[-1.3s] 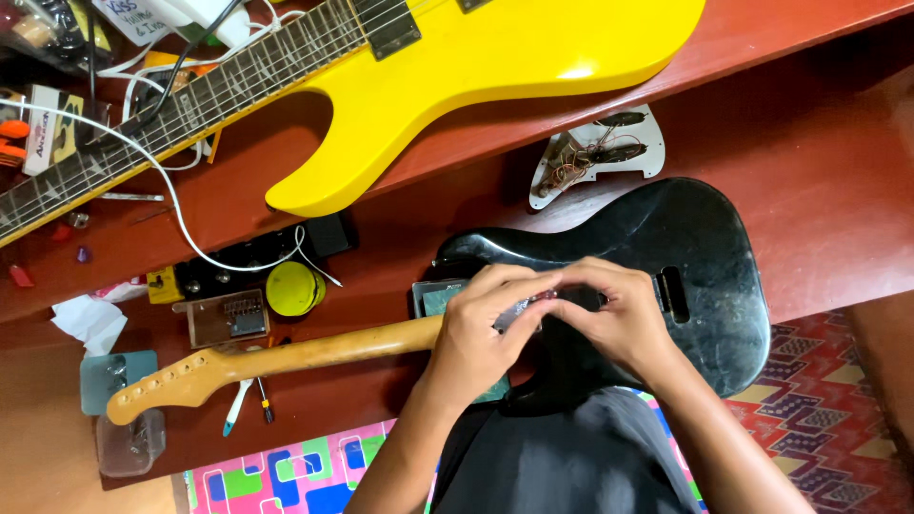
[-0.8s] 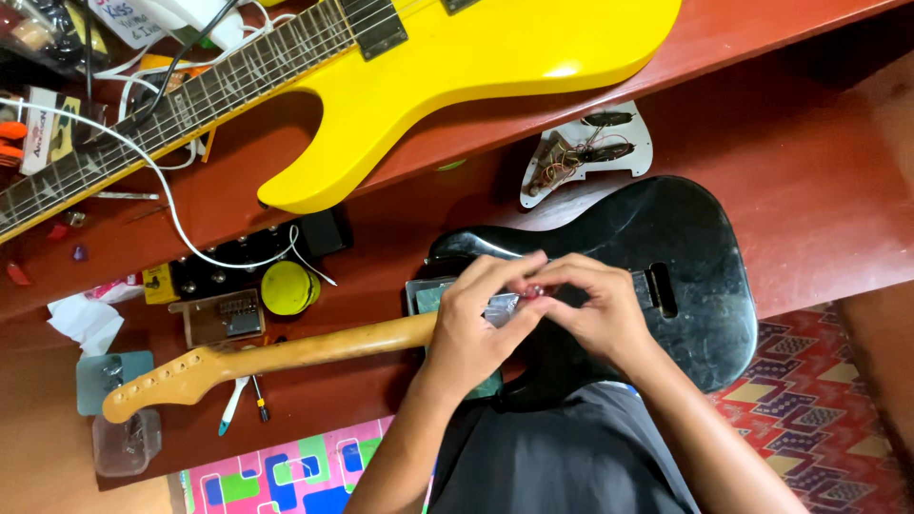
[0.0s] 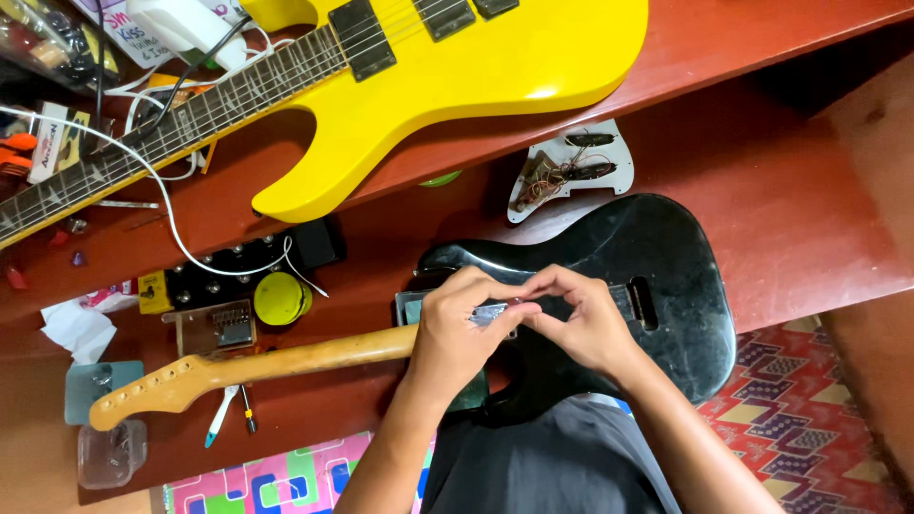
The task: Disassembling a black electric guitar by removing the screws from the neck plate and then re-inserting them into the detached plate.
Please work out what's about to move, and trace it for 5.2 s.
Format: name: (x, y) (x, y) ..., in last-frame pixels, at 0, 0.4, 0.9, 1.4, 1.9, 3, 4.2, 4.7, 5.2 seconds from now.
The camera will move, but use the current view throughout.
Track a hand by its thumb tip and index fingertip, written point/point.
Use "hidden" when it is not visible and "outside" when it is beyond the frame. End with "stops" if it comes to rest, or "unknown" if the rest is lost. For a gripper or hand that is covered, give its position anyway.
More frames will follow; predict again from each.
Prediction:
left hand: (532, 304)/(527, 291) (520, 303)/(531, 281) (540, 306)/(543, 287) (536, 291)/(508, 292) (540, 308)/(529, 276) (530, 298)/(524, 283) (543, 298)/(508, 304) (539, 302)/(515, 277) (525, 295)/(525, 277)
right hand: (516, 311)/(521, 292) (510, 308)/(510, 267) (513, 309)/(516, 270) (510, 304)/(516, 273) (521, 315)/(513, 294) (523, 301)/(520, 280) (511, 307)/(511, 286) (516, 305)/(516, 285) (514, 296)/(517, 270)

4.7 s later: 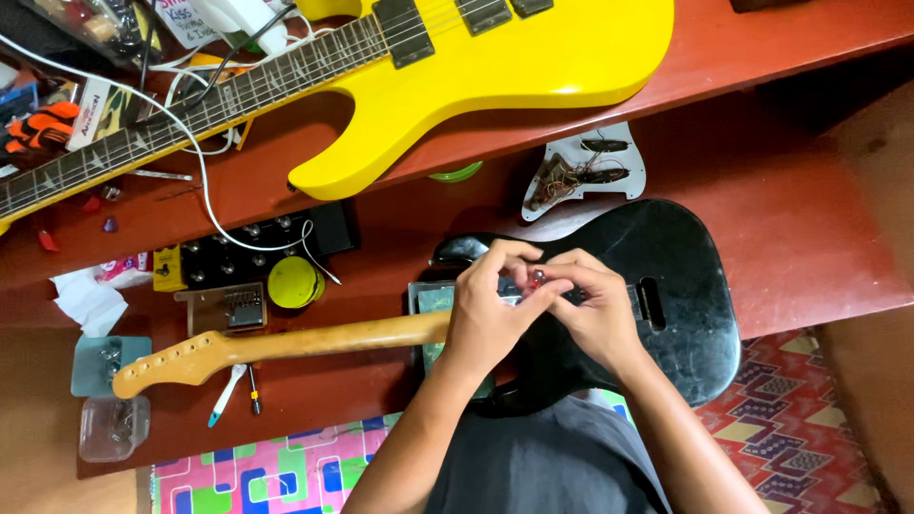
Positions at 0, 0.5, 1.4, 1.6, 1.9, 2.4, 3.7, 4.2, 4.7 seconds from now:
left hand: (560, 285)/(538, 260) (548, 277)/(550, 260) (562, 285)/(556, 256) (556, 285)/(544, 269) (553, 276)/(550, 266) (552, 286)/(544, 268) stops
right hand: (533, 292)/(535, 273) (533, 283)/(537, 258) (545, 284)/(550, 253) (532, 291)/(533, 268) (543, 291)/(549, 265) (531, 294)/(537, 271) (541, 288)/(543, 261) (536, 294)/(551, 247) (546, 293)/(552, 264)

